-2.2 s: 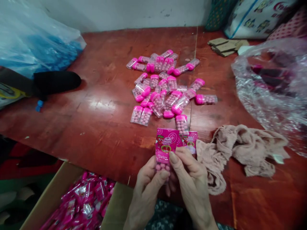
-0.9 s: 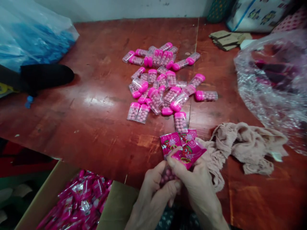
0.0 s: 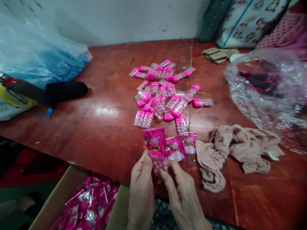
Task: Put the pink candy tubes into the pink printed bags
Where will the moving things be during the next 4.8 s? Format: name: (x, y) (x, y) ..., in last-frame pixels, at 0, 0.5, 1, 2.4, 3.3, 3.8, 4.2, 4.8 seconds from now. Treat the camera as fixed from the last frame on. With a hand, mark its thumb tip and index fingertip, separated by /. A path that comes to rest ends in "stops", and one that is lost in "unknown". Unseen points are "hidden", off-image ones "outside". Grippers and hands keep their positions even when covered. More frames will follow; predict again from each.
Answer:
clear candy tube with pink cap: (159, 161) (163, 168) (162, 163) (165, 163) (168, 169) (159, 161) (163, 161) (162, 159)
pink printed bag: (155, 143) (153, 147) (150, 145) (170, 141) (164, 144) (156, 140) stops
left hand: (152, 153)/(159, 157) (159, 160)/(164, 164) (156, 149)/(163, 151) (158, 157)/(164, 153) (157, 163)/(161, 163) (152, 156)/(157, 161) (159, 162)/(164, 167) (153, 155)/(158, 153)
right hand: (164, 172)/(159, 173) (171, 172)/(165, 169) (167, 171)/(158, 166) (172, 157)/(168, 159) (171, 154)/(168, 161) (167, 159)/(159, 161) (170, 157)/(164, 165) (166, 158)/(160, 158)

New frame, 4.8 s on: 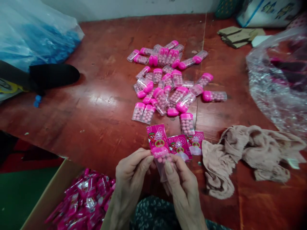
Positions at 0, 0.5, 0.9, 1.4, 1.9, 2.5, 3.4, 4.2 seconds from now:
clear candy tube with pink cap: (164, 164) (165, 163) (165, 165) (155, 166) (161, 166) (159, 165) stops
pink printed bag: (158, 141) (161, 138) (161, 142) (146, 146) (151, 146) (150, 145) (149, 150) (153, 156)
left hand: (153, 159)/(159, 156) (153, 155)/(158, 160) (156, 161)/(160, 166) (146, 152)/(155, 150) (156, 153)/(166, 158) (149, 158)/(152, 154) (149, 162)/(150, 161) (157, 163)/(162, 167)
right hand: (169, 164)/(161, 161) (167, 161)/(162, 167) (169, 163)/(163, 168) (159, 167)/(153, 165) (159, 179)/(158, 162) (160, 174)/(159, 161) (156, 176)/(156, 162) (151, 172)/(154, 182)

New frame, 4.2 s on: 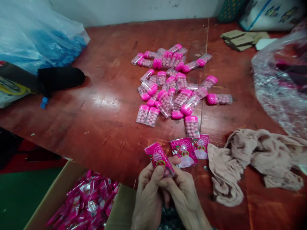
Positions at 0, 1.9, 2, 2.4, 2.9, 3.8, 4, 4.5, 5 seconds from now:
pink printed bag: (201, 146) (201, 146) (201, 146) (201, 146) (205, 143) (188, 172) (185, 180) (180, 176) (177, 171)
crumpled beige cloth: (253, 157) (263, 162) (263, 164) (266, 168) stops
right hand: (157, 176)/(159, 186) (238, 182)/(224, 176) (243, 181)/(227, 179) (226, 162)/(221, 164) (217, 147)/(210, 149) (193, 178)/(189, 190) (192, 179)/(191, 199) (193, 175)/(184, 176) (187, 175)/(179, 173)

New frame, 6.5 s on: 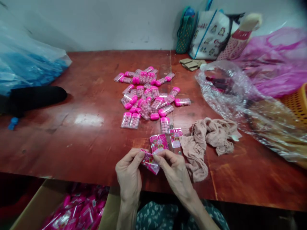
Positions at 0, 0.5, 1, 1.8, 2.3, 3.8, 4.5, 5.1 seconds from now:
clear candy tube with pink cap: (166, 125) (166, 120) (159, 157) (161, 153) (161, 153) (160, 149) (158, 151) (156, 152)
pink printed bag: (150, 161) (128, 148) (139, 148) (139, 140) (140, 138) (149, 134) (138, 137) (139, 138)
left hand: (144, 151)/(143, 152) (119, 143)/(116, 143) (129, 142)/(128, 141) (148, 139)/(157, 138) (149, 144)/(159, 142) (158, 142)/(166, 141) (148, 138)/(158, 138) (145, 137)/(158, 139)
right hand: (157, 154)/(155, 163) (164, 123)/(167, 124) (156, 155)/(156, 152) (156, 157)/(157, 150) (159, 155)/(156, 149) (159, 153)/(156, 156) (157, 153)/(157, 163) (155, 155)/(152, 158)

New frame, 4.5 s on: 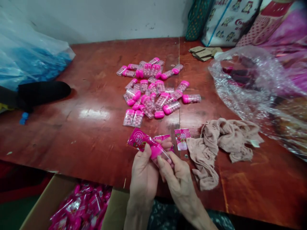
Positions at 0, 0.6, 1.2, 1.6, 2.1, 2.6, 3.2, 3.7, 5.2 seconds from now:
clear candy tube with pink cap: (162, 157) (159, 158) (161, 157) (162, 153) (161, 153) (164, 151) (159, 146) (157, 149) (151, 151)
pink printed bag: (140, 141) (141, 141) (140, 140) (144, 133) (150, 136) (158, 134) (149, 129) (147, 134) (145, 143)
left hand: (151, 142)/(162, 143) (148, 140)/(162, 143) (144, 138)/(160, 141) (152, 140)/(165, 142) (159, 148)/(166, 140) (160, 146)/(168, 144) (154, 141)/(161, 140) (152, 146)/(155, 146) (150, 145)/(162, 148)
right hand: (160, 159)/(160, 170) (158, 161)/(155, 163) (158, 159)/(158, 166) (158, 156)/(158, 165) (159, 157)/(156, 162) (165, 153)/(159, 161) (158, 153)/(155, 157) (156, 156)/(153, 162) (147, 161)/(147, 164)

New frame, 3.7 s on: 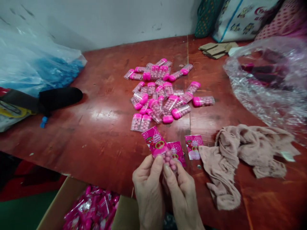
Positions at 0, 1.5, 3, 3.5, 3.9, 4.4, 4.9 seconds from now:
clear candy tube with pink cap: (166, 159) (160, 162) hidden hidden hidden hidden hidden
pink printed bag: (155, 142) (153, 152) hidden hidden hidden hidden hidden
pink printed bag: (194, 146) (194, 146) (194, 146) (194, 146) (192, 143) (202, 140) (184, 168)
stack of pink printed bags: (176, 153) (176, 153) (176, 153) (176, 153) (177, 152) (180, 150) (183, 149)
crumpled beige cloth: (244, 153) (244, 153) (247, 155) (263, 154) (256, 160) stops
left hand: (161, 156)/(164, 155) (159, 155)/(173, 159) (154, 211)/(154, 193) (233, 172)/(239, 174) (180, 160)/(175, 147) (180, 157)/(178, 144) (186, 167)/(186, 169)
right hand: (166, 167)/(162, 173) (156, 173)/(155, 175) (230, 180)/(222, 176) (260, 169)/(246, 159) (200, 145)/(198, 148) (217, 149)/(209, 145) (187, 174)/(185, 173)

